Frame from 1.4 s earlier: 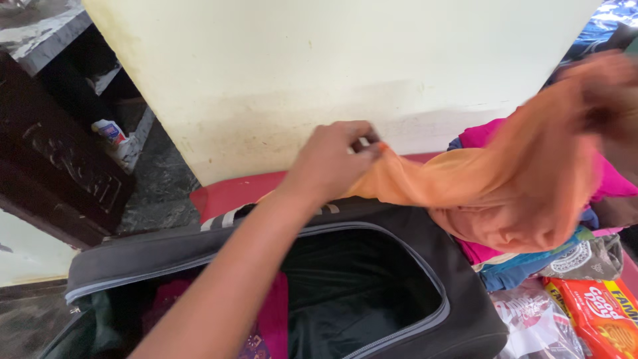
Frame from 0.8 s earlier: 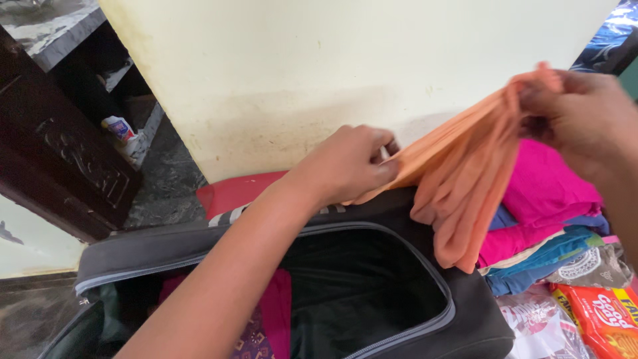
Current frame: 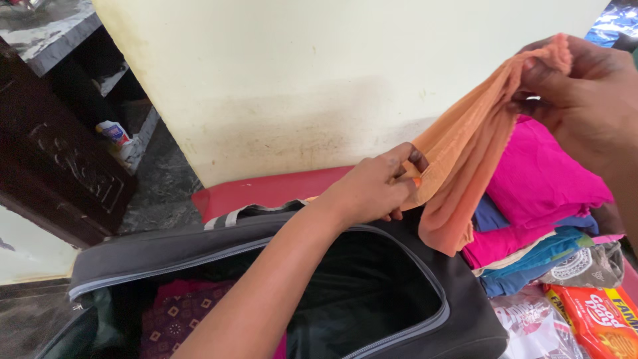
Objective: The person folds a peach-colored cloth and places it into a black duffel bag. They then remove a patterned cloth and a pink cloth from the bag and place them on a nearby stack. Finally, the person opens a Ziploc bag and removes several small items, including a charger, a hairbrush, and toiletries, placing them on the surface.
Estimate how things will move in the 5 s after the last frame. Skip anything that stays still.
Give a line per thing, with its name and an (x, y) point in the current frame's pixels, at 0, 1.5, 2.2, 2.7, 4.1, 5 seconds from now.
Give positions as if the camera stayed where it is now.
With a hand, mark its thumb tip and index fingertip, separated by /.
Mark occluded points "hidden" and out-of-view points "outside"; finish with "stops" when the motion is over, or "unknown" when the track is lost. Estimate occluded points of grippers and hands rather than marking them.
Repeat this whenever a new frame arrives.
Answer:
peach-colored cloth: (474, 150) (476, 163) (482, 159) (472, 130) (395, 124) (449, 182)
left hand: (412, 186)/(419, 173) (484, 122)/(475, 116) (472, 126)/(500, 70) (473, 130)/(401, 55) (149, 85)/(107, 57) (204, 160)/(202, 147)
right hand: (528, 58)/(514, 57) (521, 68)/(504, 61) (532, 55)/(520, 51) (534, 59)/(524, 55) (586, 96)/(583, 96) unknown

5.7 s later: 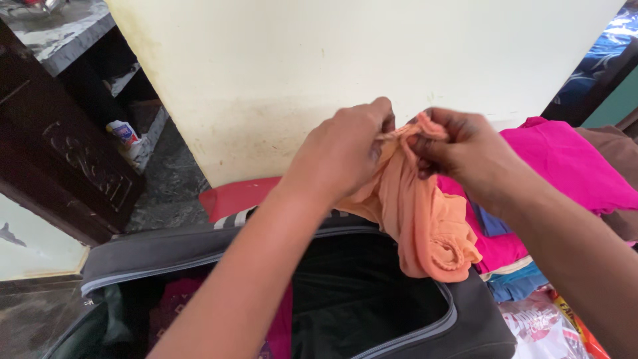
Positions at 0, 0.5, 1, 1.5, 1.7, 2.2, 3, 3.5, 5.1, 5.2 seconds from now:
peach-colored cloth: (419, 204) (415, 172) (450, 143) (412, 113) (418, 183) (423, 188) (422, 186) (409, 176) (454, 98) (426, 138)
left hand: (375, 139)/(377, 126) (343, 122)/(363, 105) (396, 162)/(394, 151) (279, 89)/(283, 47) (274, 195)/(281, 141) (338, 225)/(337, 225) (360, 141)/(350, 127) (263, 159)/(267, 149) (486, 204)/(500, 189) (460, 205)/(462, 197)
right hand: (412, 137)/(404, 135) (452, 93)/(447, 88) (503, 27)/(499, 9) (517, 49)/(513, 39) (459, 146)/(457, 139) (469, 148)/(461, 143) (465, 156)/(453, 150) (487, 140)/(473, 133) unknown

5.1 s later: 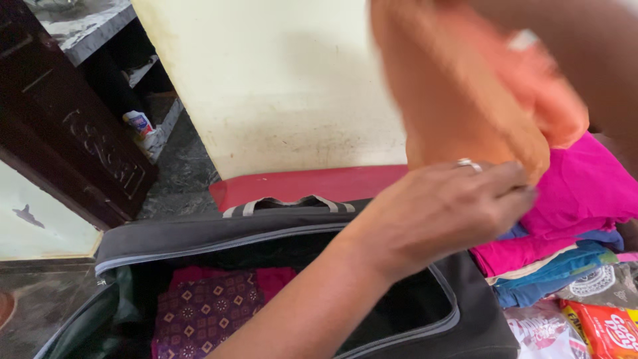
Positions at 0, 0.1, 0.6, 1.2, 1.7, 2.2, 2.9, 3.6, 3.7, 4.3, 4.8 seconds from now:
peach-colored cloth: (474, 100) (443, 139) (411, 209) (407, 207) (416, 210) (416, 204) (409, 197) (470, 189) (469, 188) (503, 131) (509, 172)
left hand: (501, 207)/(516, 193) (474, 207)/(476, 198) (399, 219)/(405, 210) (389, 187)/(395, 170) (401, 200)/(411, 189) (400, 205)/(413, 195) (419, 255)/(425, 250) (477, 159)/(460, 162) (472, 157)/(455, 158) (450, 206)/(445, 195) (422, 220)/(431, 200)

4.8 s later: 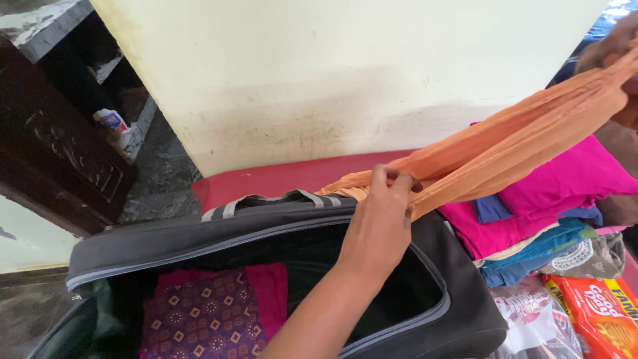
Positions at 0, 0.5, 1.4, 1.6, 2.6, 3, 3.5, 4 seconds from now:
peach-colored cloth: (488, 155) (498, 165) (518, 156) (519, 158) (467, 139) (439, 160) (465, 120) (420, 87)
left hand: (405, 210)/(413, 188) (433, 222)/(431, 190) (427, 194)/(425, 167) (427, 190)/(420, 157) (360, 106)/(357, 109) (431, 105)/(424, 106) (415, 146)/(392, 123) (306, 0)/outside
right hand: (577, 66)/(573, 68) (595, 105)/(593, 109) (599, 140)/(597, 147) (598, 141)/(597, 149) (578, 72)/(585, 83) (446, 124)/(434, 106) (540, 33)/(541, 31) (583, 20)/(582, 17)

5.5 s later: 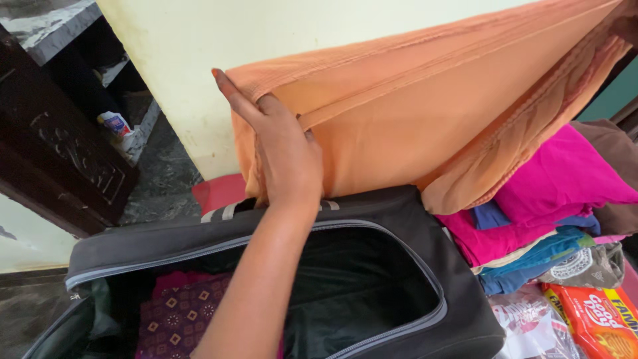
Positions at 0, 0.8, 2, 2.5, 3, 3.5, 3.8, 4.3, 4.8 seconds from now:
peach-colored cloth: (424, 115) (458, 150) (449, 143) (436, 152) (394, 186) (400, 154) (427, 118) (471, 120) (422, 95)
left hand: (299, 135)/(274, 102) (296, 169)/(295, 159) (280, 159)/(280, 150) (257, 164)/(261, 156) (356, 175)/(351, 171) (361, 157)/(361, 123) (353, 192)/(357, 161) (309, 175)/(313, 166) (253, 77)/(247, 73)
right hand: (597, 40)/(586, 40) (588, 79)/(580, 80) (578, 58)/(566, 61) (551, 91)/(549, 96) (420, 160)/(409, 134) (408, 117)/(408, 118) (509, 9)/(500, 2) outside unknown

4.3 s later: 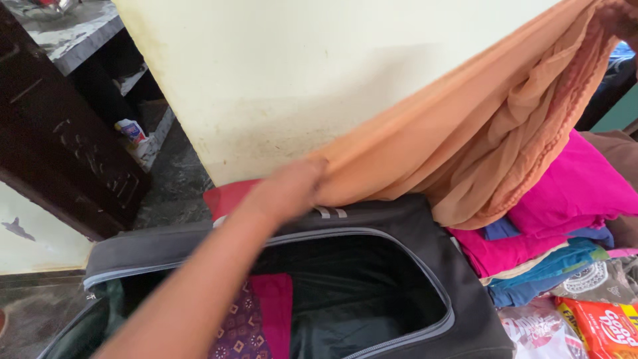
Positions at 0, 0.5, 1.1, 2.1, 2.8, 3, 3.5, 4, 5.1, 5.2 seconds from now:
peach-colored cloth: (478, 130) (429, 105) (415, 111) (398, 197) (406, 180) (413, 170) (468, 118) (388, 95) (393, 158) (379, 168)
left hand: (316, 181)/(321, 173) (265, 86)/(259, 82) (225, 69)/(226, 73) (392, 151)/(392, 109) (385, 113)/(400, 45) (384, 100)/(383, 41) (267, 161)/(265, 161) (193, 27)/(216, 15) (182, 159)/(204, 161) (194, 171)/(218, 173)

